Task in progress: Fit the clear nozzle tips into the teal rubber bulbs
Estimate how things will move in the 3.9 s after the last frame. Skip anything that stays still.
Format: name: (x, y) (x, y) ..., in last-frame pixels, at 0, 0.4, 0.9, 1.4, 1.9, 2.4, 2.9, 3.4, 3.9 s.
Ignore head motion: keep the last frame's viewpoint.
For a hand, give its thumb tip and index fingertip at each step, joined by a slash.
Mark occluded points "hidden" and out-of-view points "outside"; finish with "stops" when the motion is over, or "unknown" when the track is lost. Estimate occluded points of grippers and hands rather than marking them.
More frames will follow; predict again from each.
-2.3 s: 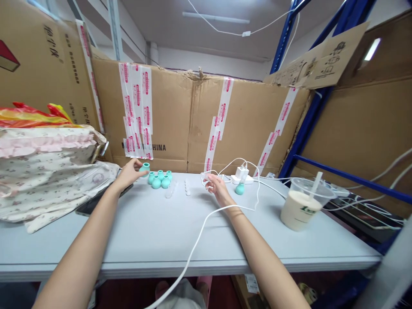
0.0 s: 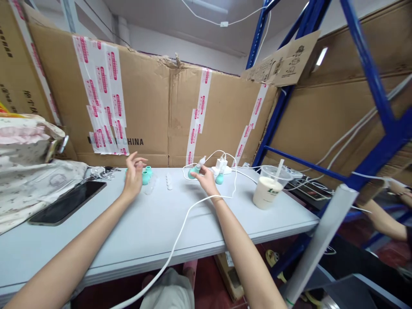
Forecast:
teal rubber bulb: (194, 172) (221, 179) (230, 182) (227, 180) (225, 184) stops
clear nozzle tip: (202, 162) (224, 168) (232, 173) (229, 172) (228, 173) (227, 173) hidden hidden hidden
left hand: (140, 162)/(137, 153) (117, 159)/(114, 154) (113, 160)/(112, 156) (121, 161)/(119, 158) (128, 163)/(127, 160) (129, 164)/(131, 163) (128, 163)/(131, 164) (129, 164)/(133, 168) (128, 163)/(133, 168)
right hand: (193, 172)/(193, 170) (216, 179)/(219, 176) (227, 183)/(230, 179) (226, 180)/(229, 177) (228, 175)/(233, 170) (229, 170)/(228, 170) (229, 172)/(228, 171) (229, 172)/(228, 171) (223, 174)/(234, 169)

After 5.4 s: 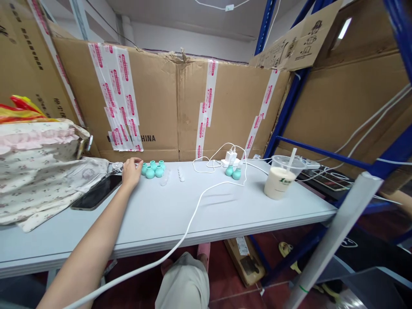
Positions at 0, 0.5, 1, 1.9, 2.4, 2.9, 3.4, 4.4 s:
clear nozzle tip: hidden hidden hidden (163, 166) (160, 159) (156, 159) (156, 159) (170, 165)
small translucent white cap: hidden hidden hidden (178, 172) (169, 161) (172, 165) stops
left hand: (141, 162)/(141, 161) (142, 164)/(141, 161) (143, 164)/(142, 161) (165, 169)/(167, 163) (162, 160)/(161, 158) (159, 160)/(158, 157) (159, 161)/(159, 158) (171, 168)/(174, 162)

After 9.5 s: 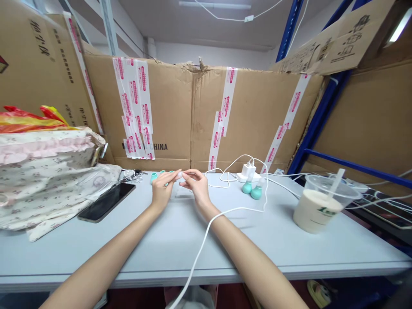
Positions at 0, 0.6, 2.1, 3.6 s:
small translucent white cap: (181, 175) (181, 176) (181, 181) (211, 192)
left hand: (177, 177)/(182, 170) (176, 178)/(182, 171) (174, 183)/(184, 176) (161, 169)/(163, 167)
right hand: (183, 173)/(185, 172) (182, 174)/(183, 174) (183, 179)/(183, 180) (205, 165)/(202, 147)

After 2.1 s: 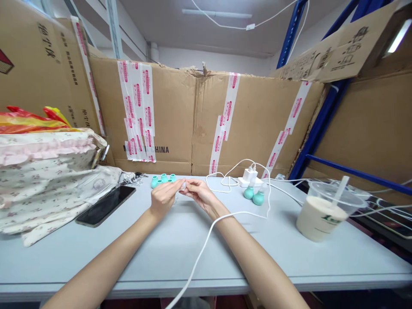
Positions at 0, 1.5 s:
small translucent white cap: (184, 185) (215, 197)
left hand: (176, 187)/(187, 180) (162, 172)/(165, 170)
right hand: (185, 183)/(185, 184) (209, 170)/(206, 151)

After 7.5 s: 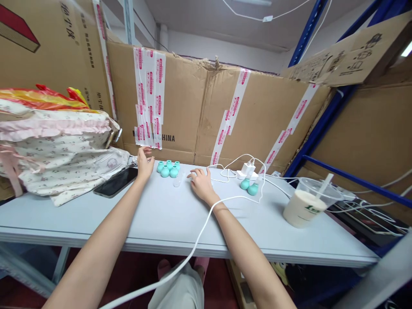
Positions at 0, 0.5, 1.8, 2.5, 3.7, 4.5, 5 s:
left hand: (154, 158)/(149, 147) (158, 158)/(152, 147) (168, 164)/(168, 152) (178, 172)/(180, 161) (191, 170)/(185, 165) stops
right hand: (194, 180)/(188, 178) (197, 176)/(195, 174) (197, 176)/(198, 178) (185, 179)/(183, 180) (193, 164)/(192, 161) stops

